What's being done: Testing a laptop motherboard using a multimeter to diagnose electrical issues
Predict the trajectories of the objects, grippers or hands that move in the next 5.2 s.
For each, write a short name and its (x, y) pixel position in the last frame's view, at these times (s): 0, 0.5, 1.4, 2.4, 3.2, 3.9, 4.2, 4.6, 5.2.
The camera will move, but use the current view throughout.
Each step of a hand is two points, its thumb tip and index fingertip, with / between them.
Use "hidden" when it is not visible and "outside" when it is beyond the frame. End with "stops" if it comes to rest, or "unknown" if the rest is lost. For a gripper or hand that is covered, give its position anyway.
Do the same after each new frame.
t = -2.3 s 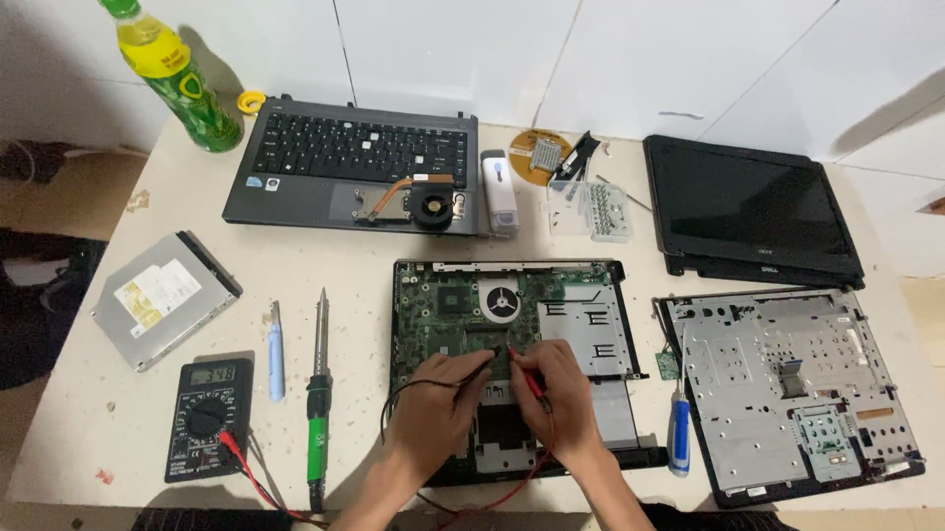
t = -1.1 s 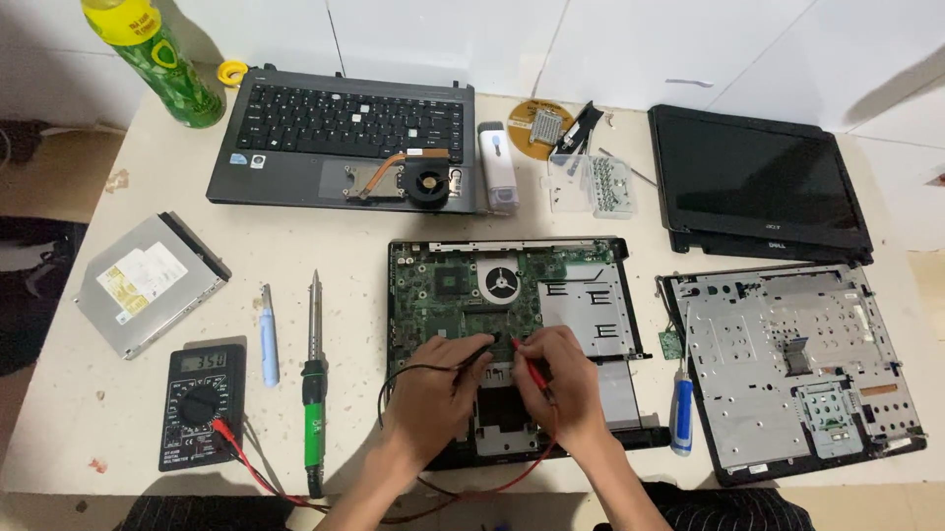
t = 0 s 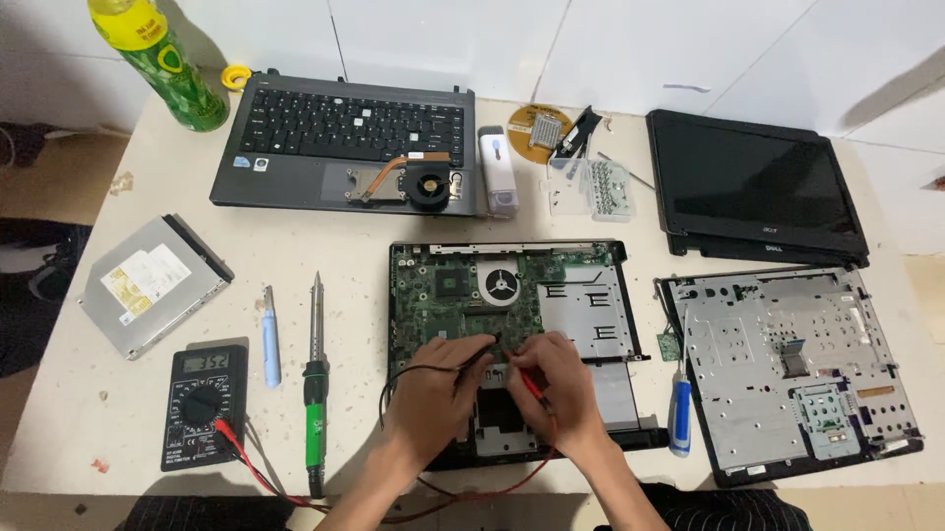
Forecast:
red multimeter probe: (530, 383) (532, 381) (532, 370) (534, 379) (546, 365) stops
right hand: (516, 366)/(522, 371) (517, 364)/(521, 366) (516, 353)/(519, 357) (519, 357)/(523, 362) (532, 347)/(537, 351) stops

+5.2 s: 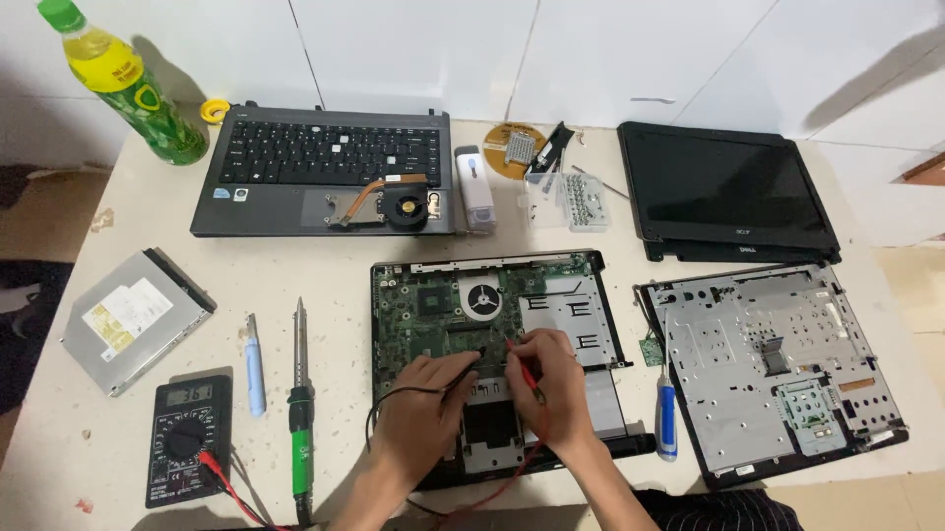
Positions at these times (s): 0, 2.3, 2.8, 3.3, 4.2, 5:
red multimeter probe: (527, 373) (483, 391) (481, 390) (484, 390) (488, 389) (530, 384)
right hand: (513, 361)/(517, 365) outside outside outside (571, 473)/(590, 439) (517, 380)/(511, 379)

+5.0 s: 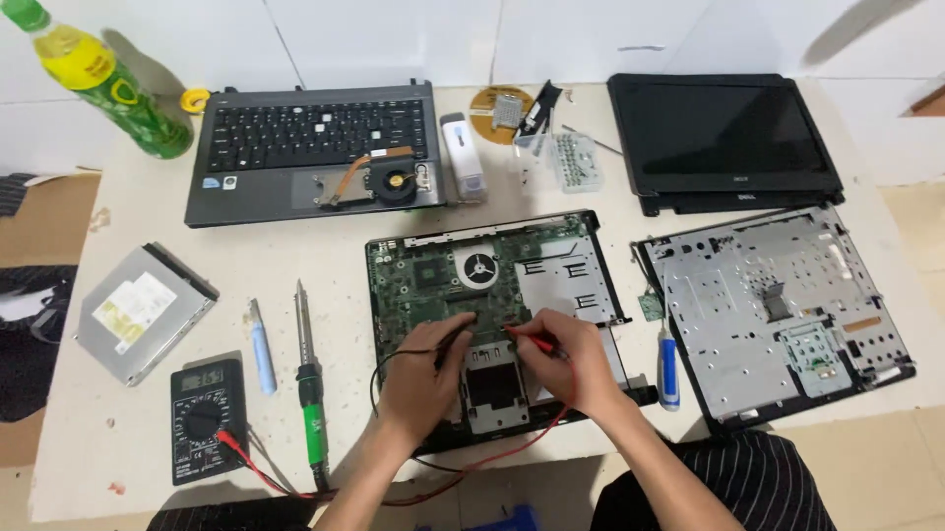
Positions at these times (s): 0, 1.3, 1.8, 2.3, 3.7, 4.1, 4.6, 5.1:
red multimeter probe: (537, 341) (502, 327) (499, 324) (504, 318) (530, 327) (532, 326) (513, 347) (532, 324)
black multimeter probe: (449, 339) (478, 342) (477, 337) (482, 332) (433, 331) (437, 332) (450, 345) (437, 330)
right hand: (525, 338)/(519, 338) (490, 341)/(484, 337) (490, 341)/(486, 336) (492, 339)/(489, 334) (511, 324)/(503, 321) (512, 324)/(506, 321) (497, 340)/(489, 321) (518, 325)/(509, 321)

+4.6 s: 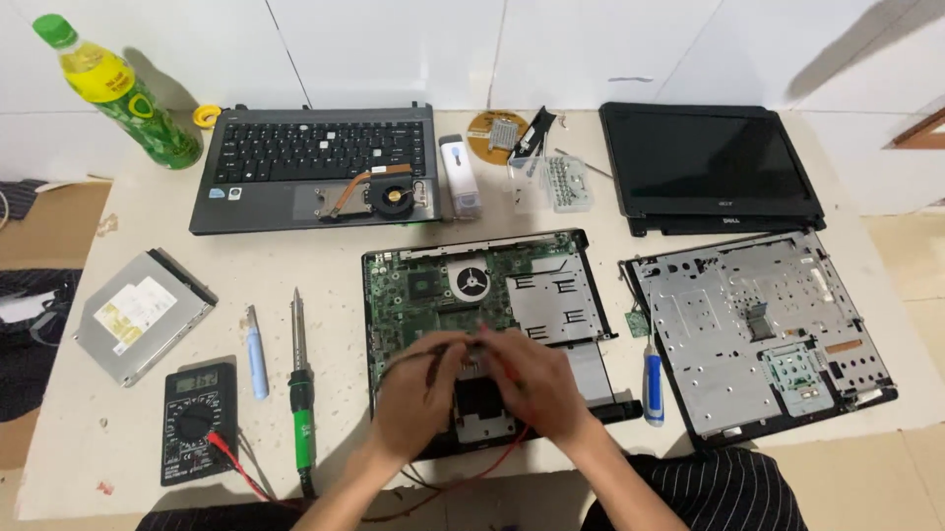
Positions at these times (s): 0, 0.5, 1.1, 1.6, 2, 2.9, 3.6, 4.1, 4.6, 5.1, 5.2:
red multimeter probe: (502, 363) (522, 341) (522, 346) (518, 343) (519, 344) (520, 348) (518, 351) (520, 349) (519, 349) (519, 347) (524, 344)
black multimeter probe: (440, 358) (428, 344) (427, 343) (427, 345) (431, 348) stops
left hand: (457, 349)/(470, 340) (444, 324)/(458, 318) (441, 330)/(456, 322) (442, 330)/(456, 321) (446, 339)/(458, 329) (448, 341)/(460, 331) stops
right hand: (486, 356)/(479, 337) (509, 341)/(500, 338) (506, 344)/(496, 339) (503, 343)/(492, 336) (506, 342)/(494, 338) stops

